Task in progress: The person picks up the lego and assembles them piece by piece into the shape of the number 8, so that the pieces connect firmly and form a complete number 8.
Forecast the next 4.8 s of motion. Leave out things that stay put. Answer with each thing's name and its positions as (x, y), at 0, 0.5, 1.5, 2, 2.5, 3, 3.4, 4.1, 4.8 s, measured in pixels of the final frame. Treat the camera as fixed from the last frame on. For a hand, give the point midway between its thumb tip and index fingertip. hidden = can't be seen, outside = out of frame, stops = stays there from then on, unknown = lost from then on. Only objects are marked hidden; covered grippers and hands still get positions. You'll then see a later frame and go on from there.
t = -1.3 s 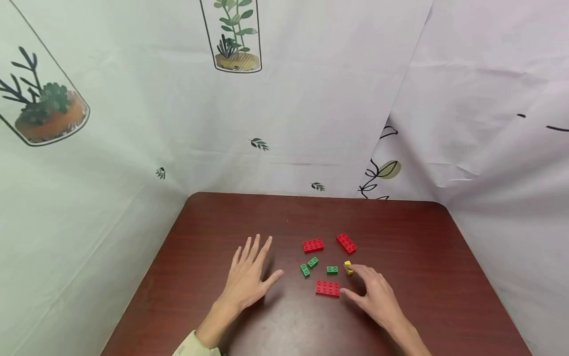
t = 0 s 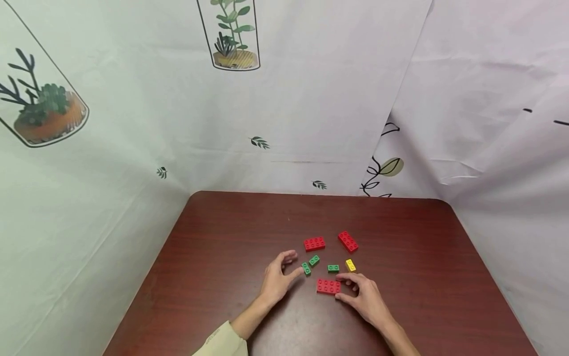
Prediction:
small green lego brick: (306, 268) (306, 268) (307, 269) (307, 268) (306, 269) (310, 270) (315, 274) (317, 281) (318, 281)
left hand: (295, 263) (302, 269) (305, 273) (303, 272) (303, 272) (307, 273) (311, 277) (315, 285) (315, 284)

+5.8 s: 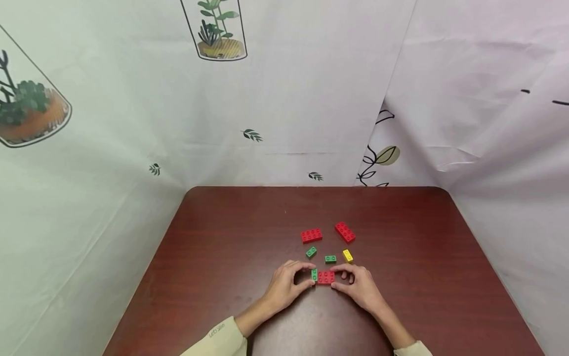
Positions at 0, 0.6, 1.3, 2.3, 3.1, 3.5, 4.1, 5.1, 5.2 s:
small yellow lego brick: (348, 255) (348, 255) (348, 255) (348, 255) (348, 256) (348, 259) (348, 264) (335, 273) (334, 274)
right hand: (328, 282) (328, 282) (333, 279) (350, 255) (345, 259) (345, 261) (345, 268) (332, 278) (331, 278)

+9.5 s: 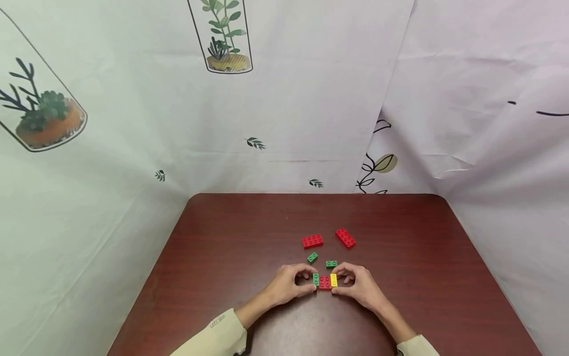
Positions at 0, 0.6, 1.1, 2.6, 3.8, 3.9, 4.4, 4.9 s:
left hand: (314, 284) (312, 273) (304, 253) (301, 243) stops

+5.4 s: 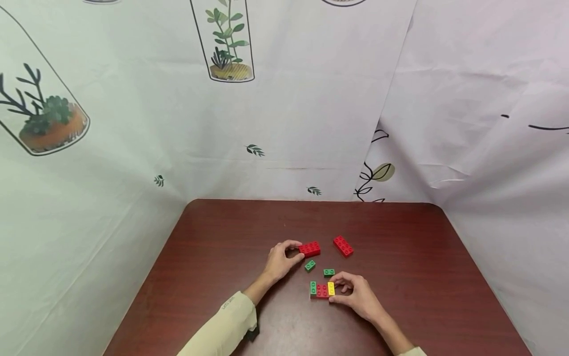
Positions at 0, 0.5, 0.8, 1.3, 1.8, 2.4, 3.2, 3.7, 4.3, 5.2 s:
red 2x4 lego brick: (309, 249) (310, 251) (311, 251) (314, 258) (320, 272) (323, 284) stops
left hand: (299, 253) (299, 254) (300, 255) (303, 261) (309, 275) (313, 286) (312, 290) stops

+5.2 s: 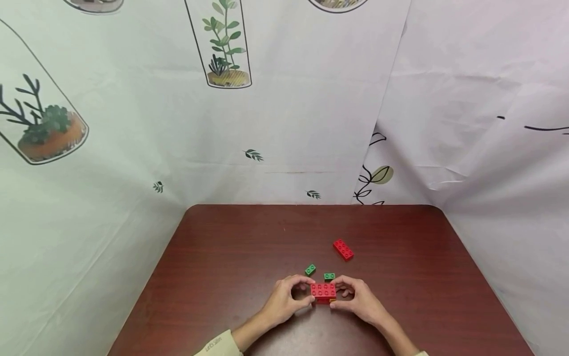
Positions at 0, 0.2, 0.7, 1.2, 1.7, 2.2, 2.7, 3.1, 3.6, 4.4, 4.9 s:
left hand: (311, 295) (311, 296) (311, 296) (311, 296) (311, 295) (311, 296) (312, 296) (312, 295) (306, 272) (309, 272) unknown

